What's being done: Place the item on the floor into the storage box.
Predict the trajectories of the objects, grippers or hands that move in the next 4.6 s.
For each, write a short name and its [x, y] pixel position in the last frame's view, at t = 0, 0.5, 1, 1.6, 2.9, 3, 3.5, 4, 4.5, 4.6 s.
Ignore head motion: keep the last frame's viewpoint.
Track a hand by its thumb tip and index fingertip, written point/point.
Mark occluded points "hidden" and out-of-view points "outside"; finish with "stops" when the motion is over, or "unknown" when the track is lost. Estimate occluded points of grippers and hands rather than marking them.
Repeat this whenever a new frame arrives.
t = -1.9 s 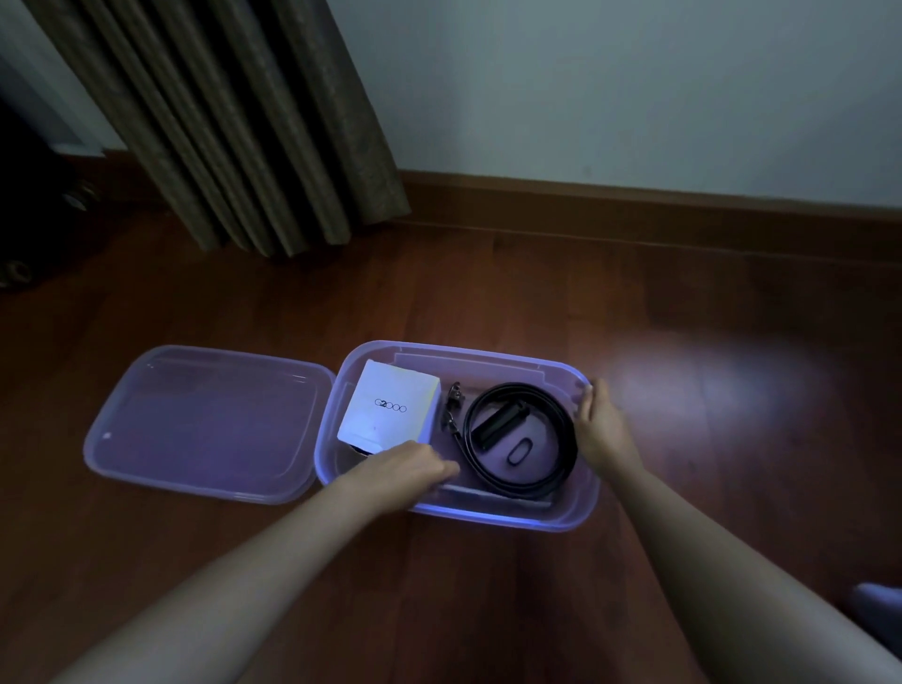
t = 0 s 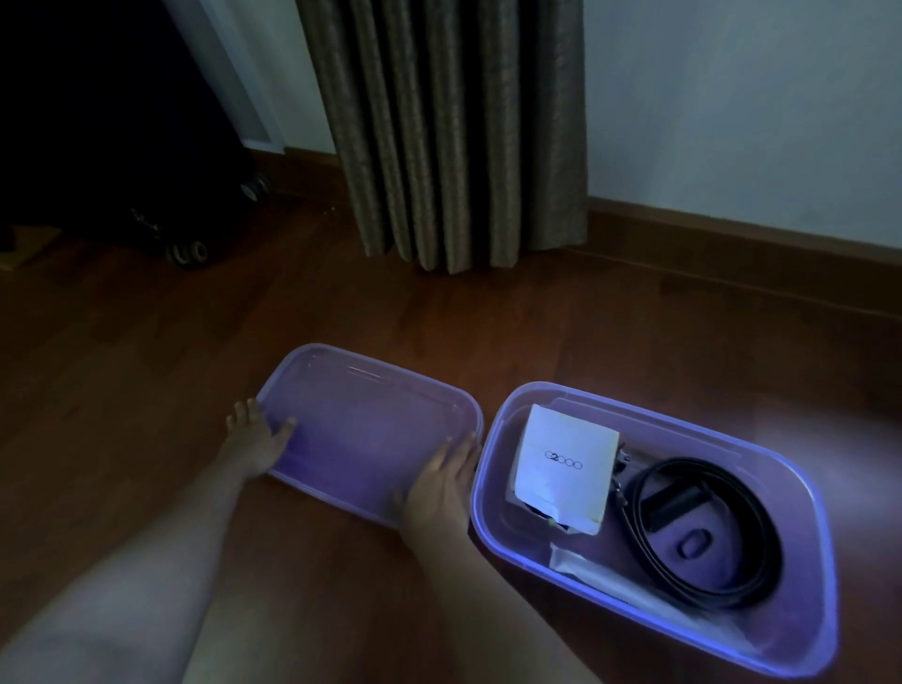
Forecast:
translucent purple plastic lid: hidden hidden [388, 365] [643, 505] [646, 506] [647, 508] [645, 505] [643, 505] [636, 473] [616, 443]
translucent purple storage box: [651, 522] [651, 522] [651, 522] [651, 522] [646, 519] [647, 520] [645, 521] [642, 520] [635, 493] [616, 464]
long thin white packet: [641, 597] [641, 597] [641, 597] [641, 597] [641, 597] [641, 597] [636, 600] [637, 597] [630, 571] [609, 549]

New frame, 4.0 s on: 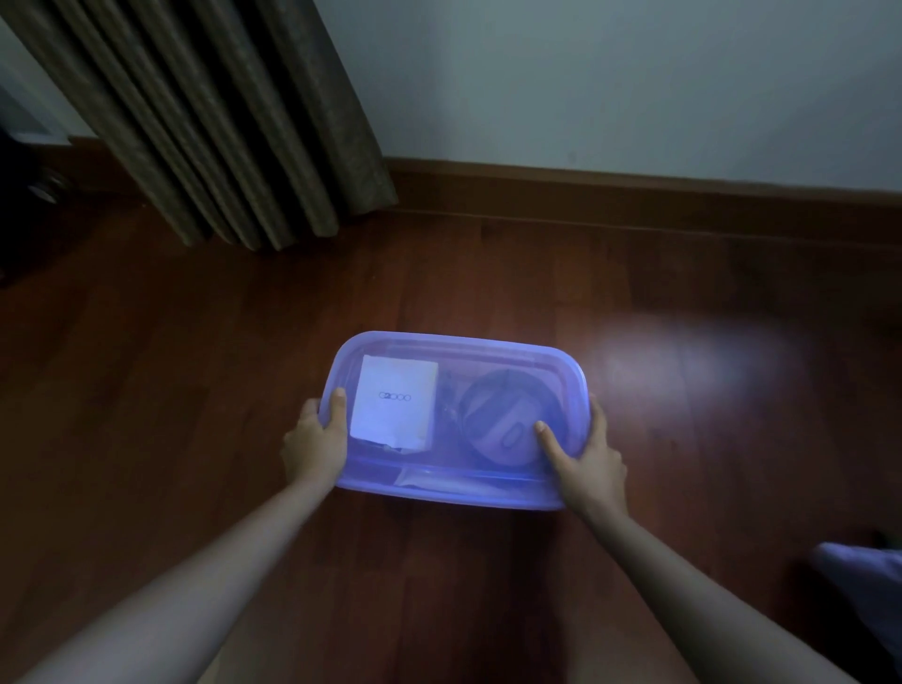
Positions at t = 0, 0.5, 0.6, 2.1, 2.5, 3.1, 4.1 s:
translucent purple plastic lid: [454, 415] [439, 390] [412, 370] [78, 301] [89, 301] [98, 226] outside
translucent purple storage box: [454, 426] [440, 405] [413, 386] [75, 311] [88, 311] [100, 235] outside
long thin white packet: [457, 485] [443, 466] [415, 452] hidden hidden hidden hidden
left hand: [333, 389]/[330, 406] [320, 377]/[317, 392] [281, 362]/[281, 377] unknown
right hand: [542, 424]/[590, 395] [550, 394]/[564, 390] [534, 374]/[549, 368] [147, 300]/[205, 290] [76, 402]/[131, 360] [118, 281]/[118, 232] outside

